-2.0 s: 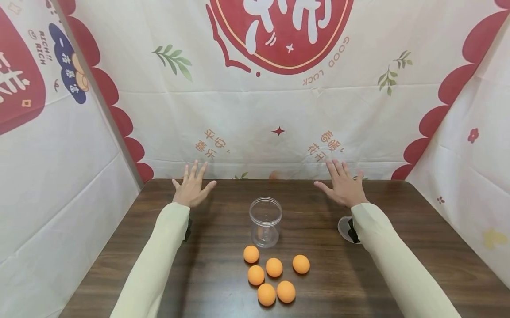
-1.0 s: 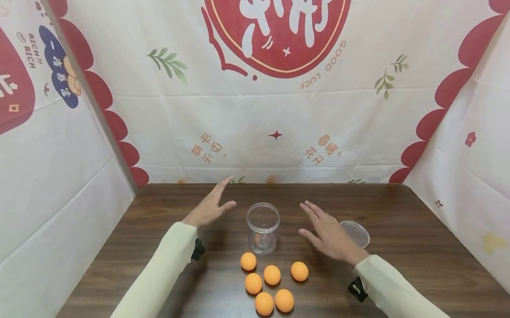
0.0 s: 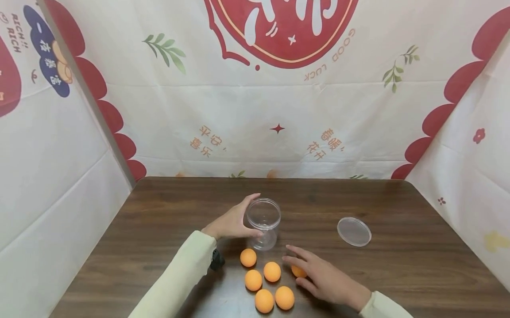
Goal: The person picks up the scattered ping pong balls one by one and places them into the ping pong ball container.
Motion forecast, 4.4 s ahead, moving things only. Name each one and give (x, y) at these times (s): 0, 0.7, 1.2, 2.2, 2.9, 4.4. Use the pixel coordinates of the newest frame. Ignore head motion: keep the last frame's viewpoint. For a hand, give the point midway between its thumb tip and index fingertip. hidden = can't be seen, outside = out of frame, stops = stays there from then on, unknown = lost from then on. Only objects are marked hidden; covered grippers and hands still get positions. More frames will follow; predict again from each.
orange ping pong ball: (299, 269) (298, 271) (294, 263) (272, 210) (264, 212) (269, 230)
right hand: (296, 269) (300, 276) (294, 266) (272, 214) (264, 217) (264, 216)

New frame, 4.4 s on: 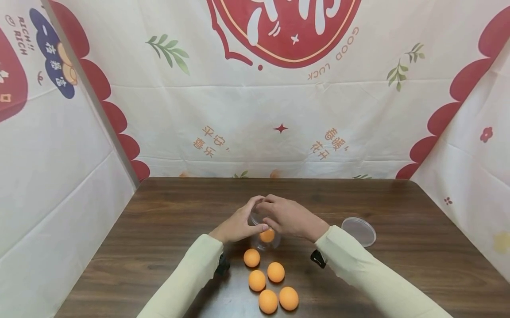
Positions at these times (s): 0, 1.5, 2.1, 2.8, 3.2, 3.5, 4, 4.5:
orange ping pong ball: (288, 299) (288, 299) (288, 299) (292, 313) (293, 316) (297, 311) (297, 278) (297, 250)
right hand: (268, 216) (278, 257) (289, 300) outside outside outside (297, 284) (296, 256)

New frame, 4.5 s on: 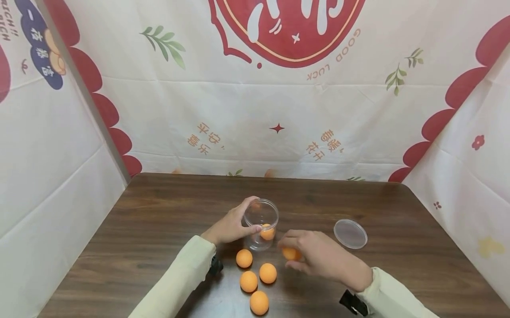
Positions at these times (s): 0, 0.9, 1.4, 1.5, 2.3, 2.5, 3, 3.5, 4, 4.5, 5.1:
orange ping pong ball: (292, 253) (275, 222) (265, 211) (264, 211) (261, 215) (262, 215) (261, 215) (253, 237) stops
right hand: (290, 258) (273, 227) (263, 215) (263, 215) (261, 217) (261, 217) (261, 219) (261, 220) (265, 216) (272, 219) (279, 255)

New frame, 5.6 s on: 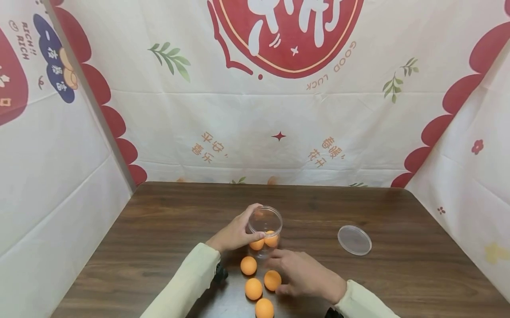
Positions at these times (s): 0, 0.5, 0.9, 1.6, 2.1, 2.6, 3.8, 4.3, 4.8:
orange ping pong ball: (273, 280) (273, 281) (275, 283) (280, 273) (283, 258) (280, 228) (266, 221) (266, 221) (263, 227)
right hand: (278, 280) (275, 289) (278, 293) (283, 282) (284, 264) (281, 235) (269, 226) stops

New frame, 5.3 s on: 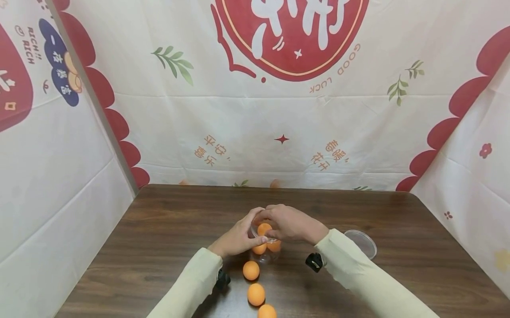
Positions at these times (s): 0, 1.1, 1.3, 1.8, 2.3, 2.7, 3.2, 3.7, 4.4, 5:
left hand: (275, 223) (275, 223) (276, 224) (272, 223) (263, 232) (268, 250) (271, 267) (272, 271) (266, 280) (263, 264)
right hand: (269, 230) (280, 226) stops

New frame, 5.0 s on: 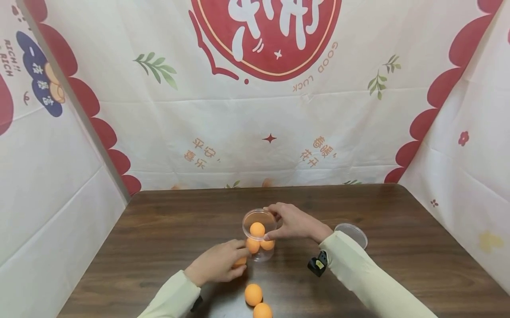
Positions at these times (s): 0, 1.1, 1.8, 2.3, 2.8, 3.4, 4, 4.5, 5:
orange ping pong ball: (240, 261) (258, 224) (259, 227) (261, 246) stops
left hand: (255, 262) (276, 225) (277, 229) (277, 230) (275, 228) (271, 234) (263, 248) (265, 265) (266, 287)

